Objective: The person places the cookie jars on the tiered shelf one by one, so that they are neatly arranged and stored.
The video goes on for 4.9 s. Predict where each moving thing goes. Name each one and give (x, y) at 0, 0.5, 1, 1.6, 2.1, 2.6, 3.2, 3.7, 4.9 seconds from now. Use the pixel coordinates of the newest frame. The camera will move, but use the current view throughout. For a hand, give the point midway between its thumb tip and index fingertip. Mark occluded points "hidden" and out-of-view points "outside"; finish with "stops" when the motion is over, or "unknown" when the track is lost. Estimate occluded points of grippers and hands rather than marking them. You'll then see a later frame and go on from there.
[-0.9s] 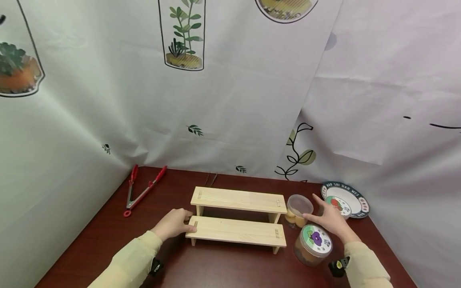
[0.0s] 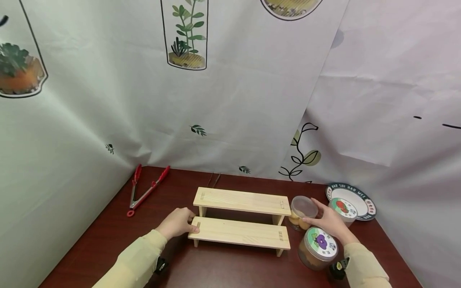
clear unlabeled cookie jar: (303, 213) (304, 212) (307, 211) (315, 208) (316, 203) (311, 200) (303, 197) (291, 196) (266, 192)
right hand: (307, 211) (307, 210) (312, 209) (322, 204) (323, 199) (319, 196) (310, 192) (297, 190) (271, 186)

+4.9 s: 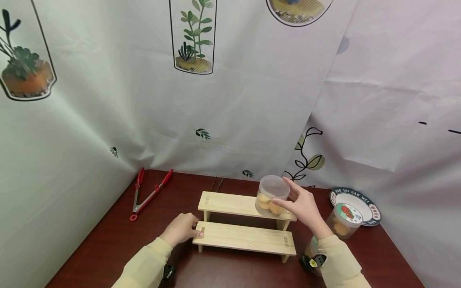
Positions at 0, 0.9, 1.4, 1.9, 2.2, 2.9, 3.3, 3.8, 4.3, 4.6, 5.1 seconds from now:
clear unlabeled cookie jar: (272, 196) (249, 193) (238, 192) (233, 192) stops
right hand: (277, 190) (252, 187) (239, 185) (234, 186) (233, 185) (236, 186) (242, 187) (254, 189) (269, 192) (278, 194) (293, 196)

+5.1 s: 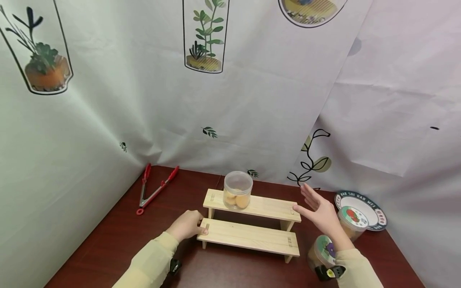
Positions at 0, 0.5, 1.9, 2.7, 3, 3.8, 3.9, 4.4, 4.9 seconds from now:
right hand: (298, 197) (313, 202) (359, 219) (369, 224) (367, 222) (363, 221) stops

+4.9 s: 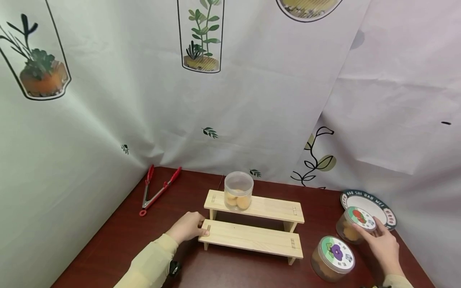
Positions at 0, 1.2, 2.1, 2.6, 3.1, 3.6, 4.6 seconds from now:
cookie jar with strawberry lid: (356, 225) (349, 214) (335, 208) (321, 204) (304, 200) (286, 198) (277, 197)
right hand: (369, 223) (362, 212) (345, 204) (331, 199) (313, 195) (293, 192) (282, 191)

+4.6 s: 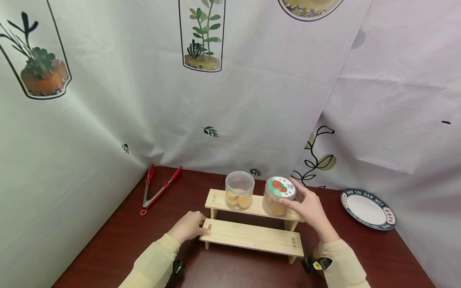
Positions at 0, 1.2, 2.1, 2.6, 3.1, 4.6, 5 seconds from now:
right hand: (283, 190) (304, 200) (326, 216) (337, 227) (343, 236) (340, 253) (339, 252)

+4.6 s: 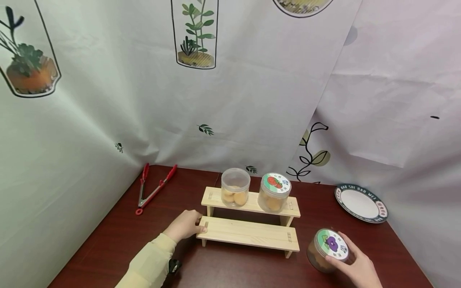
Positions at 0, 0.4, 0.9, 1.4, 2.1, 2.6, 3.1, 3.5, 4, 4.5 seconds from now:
cookie jar with grape lid: (328, 250) (327, 250) (327, 248) (325, 244) (312, 241) (302, 240) (292, 238) (281, 236) (267, 234) (251, 230)
right hand: (335, 247) (334, 246) (334, 243) (331, 238) (318, 237) (306, 234) (295, 234) (283, 231) (268, 228) (252, 225)

